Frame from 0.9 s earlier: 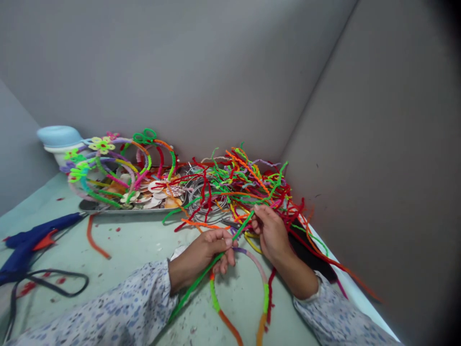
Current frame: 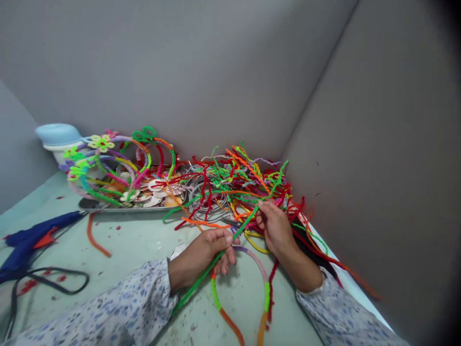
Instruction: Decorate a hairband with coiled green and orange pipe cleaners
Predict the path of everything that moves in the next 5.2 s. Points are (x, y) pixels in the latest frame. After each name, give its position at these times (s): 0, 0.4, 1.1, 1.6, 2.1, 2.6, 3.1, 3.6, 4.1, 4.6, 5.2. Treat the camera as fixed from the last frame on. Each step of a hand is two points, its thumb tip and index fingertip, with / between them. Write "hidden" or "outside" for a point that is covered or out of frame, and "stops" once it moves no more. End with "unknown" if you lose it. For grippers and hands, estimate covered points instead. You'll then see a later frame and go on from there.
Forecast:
green pipe cleaner: (218, 258) (221, 256) (235, 238) (239, 233) (241, 229) (246, 227) (251, 223) (258, 218) (255, 208) (263, 198) (266, 198)
right hand: (260, 201)/(261, 210) (266, 198)/(267, 206) (255, 202)/(258, 213) (272, 193)/(270, 199) (256, 201)/(258, 212) (266, 195)/(267, 204) (273, 192)/(270, 197) (279, 188)/(277, 193) (267, 192)/(260, 199) (258, 199)/(258, 209) (255, 203)/(256, 214)

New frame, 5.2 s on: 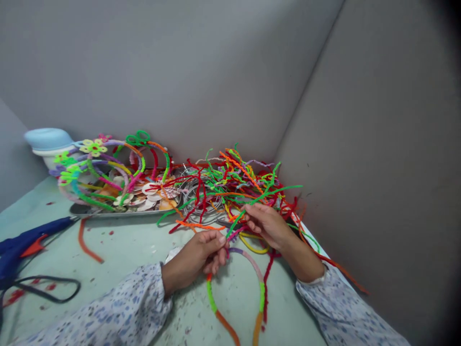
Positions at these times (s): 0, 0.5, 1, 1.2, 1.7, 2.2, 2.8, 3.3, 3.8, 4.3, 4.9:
green pipe cleaner: (258, 200) (256, 196) (262, 204) (267, 203) (267, 216) (259, 207) (256, 201) (256, 202) (253, 200) stops
left hand: (229, 237)/(225, 251) (231, 241)/(228, 249) (229, 243)/(226, 252) (229, 243)/(226, 251) (229, 250)/(227, 259) (225, 238)/(225, 248) stops
right hand: (248, 205)/(249, 216) (240, 212)/(245, 221) (276, 188)/(274, 193) (287, 184)/(285, 186) (302, 180)/(301, 186) (276, 188)/(273, 196) (247, 207)/(247, 217) (248, 208)/(248, 217) (235, 222)/(236, 233) (233, 226)/(232, 231) (231, 227)/(235, 237)

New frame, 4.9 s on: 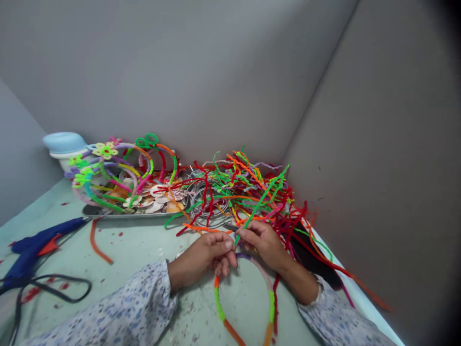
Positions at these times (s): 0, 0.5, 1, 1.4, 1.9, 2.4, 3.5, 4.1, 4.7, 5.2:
green pipe cleaner: (261, 202) (262, 201) (260, 203) (263, 202) (250, 195) (244, 232) (261, 278) (267, 279) (252, 287) (240, 288)
left hand: (235, 244)/(234, 251) (236, 244)/(233, 254) (234, 239)/(233, 251) (238, 248)/(234, 256) (231, 236)/(228, 243) (229, 235)/(228, 241) (226, 230)/(229, 233) (229, 234)/(228, 237) (228, 233)/(227, 237) (231, 238)/(228, 241)
right hand: (239, 231)/(243, 241) (244, 226)/(245, 235) (243, 224)/(246, 234) (250, 218)/(251, 225) (249, 224)/(247, 222) (248, 236)/(243, 235) (240, 230)/(242, 236) (240, 235)/(244, 241) (237, 230)/(237, 235) (235, 227)/(234, 231)

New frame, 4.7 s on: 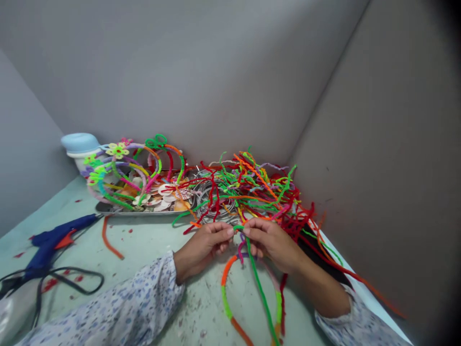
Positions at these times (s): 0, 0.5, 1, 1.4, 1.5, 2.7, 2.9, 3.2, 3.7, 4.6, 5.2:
green pipe cleaner: (260, 286) (248, 287) (250, 290) (248, 291) (248, 291) (246, 292) (246, 292) (246, 292) (250, 294) (226, 300) (219, 299)
left hand: (236, 233)/(235, 237) (239, 237)/(236, 240) (240, 240)/(237, 241) (240, 240)/(240, 239) (240, 241)/(241, 239) (234, 227)/(232, 233) (235, 230)/(232, 235) (239, 236)/(238, 241) (242, 241)/(242, 248) (248, 252)/(248, 258) (246, 248)/(245, 252)
right hand: (244, 230)/(245, 234) (243, 227)/(241, 230) (242, 229)/(241, 229) (241, 230)/(239, 231) (241, 230)/(238, 230) (238, 236)/(238, 241) (240, 232)/(239, 240) (241, 230)/(240, 237) stops

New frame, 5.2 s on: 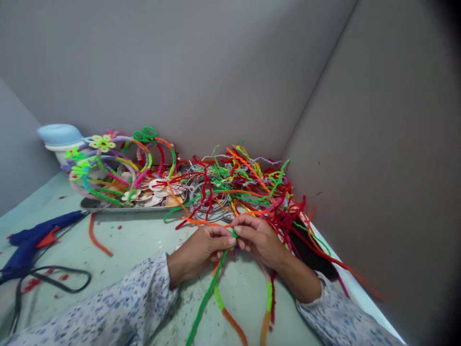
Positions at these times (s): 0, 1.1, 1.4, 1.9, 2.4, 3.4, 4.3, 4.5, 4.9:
green pipe cleaner: (210, 290) (192, 288) (192, 289) (188, 289) (190, 288) (205, 279) (210, 283) (211, 284) (249, 278)
left hand: (237, 240)/(236, 244) (233, 237)/(234, 240) (233, 237)/(233, 241) (234, 238)/(236, 242) (234, 237)/(234, 240) (229, 227)/(224, 233) (229, 227)/(227, 233) stops

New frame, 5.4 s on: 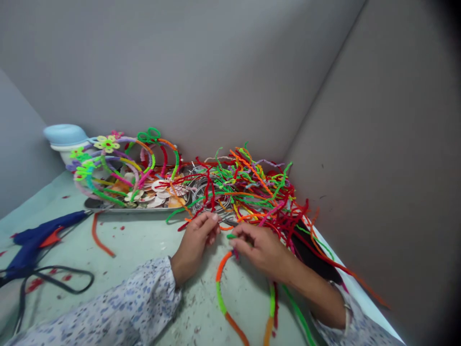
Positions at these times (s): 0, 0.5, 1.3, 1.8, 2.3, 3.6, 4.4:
green pipe cleaner: (292, 301) (241, 243) (306, 271) (252, 225) (234, 243) (236, 222) (233, 224)
multicolored pipe-cleaner-wrapped hairband: (229, 255) (229, 247) (271, 252) (270, 277) (241, 286) (243, 232) (243, 230)
left hand: (220, 216)/(223, 222) (220, 218)/(221, 224) (235, 227)/(235, 232) (240, 235)/(240, 237) (239, 230)/(234, 237) (236, 226)/(226, 234) (235, 224)/(228, 232)
right hand: (232, 242)/(232, 245) (234, 249)/(228, 243) (264, 207)/(258, 216) (253, 239)/(260, 251) (238, 254)/(238, 250) (243, 248)/(239, 248) (244, 244)/(240, 241)

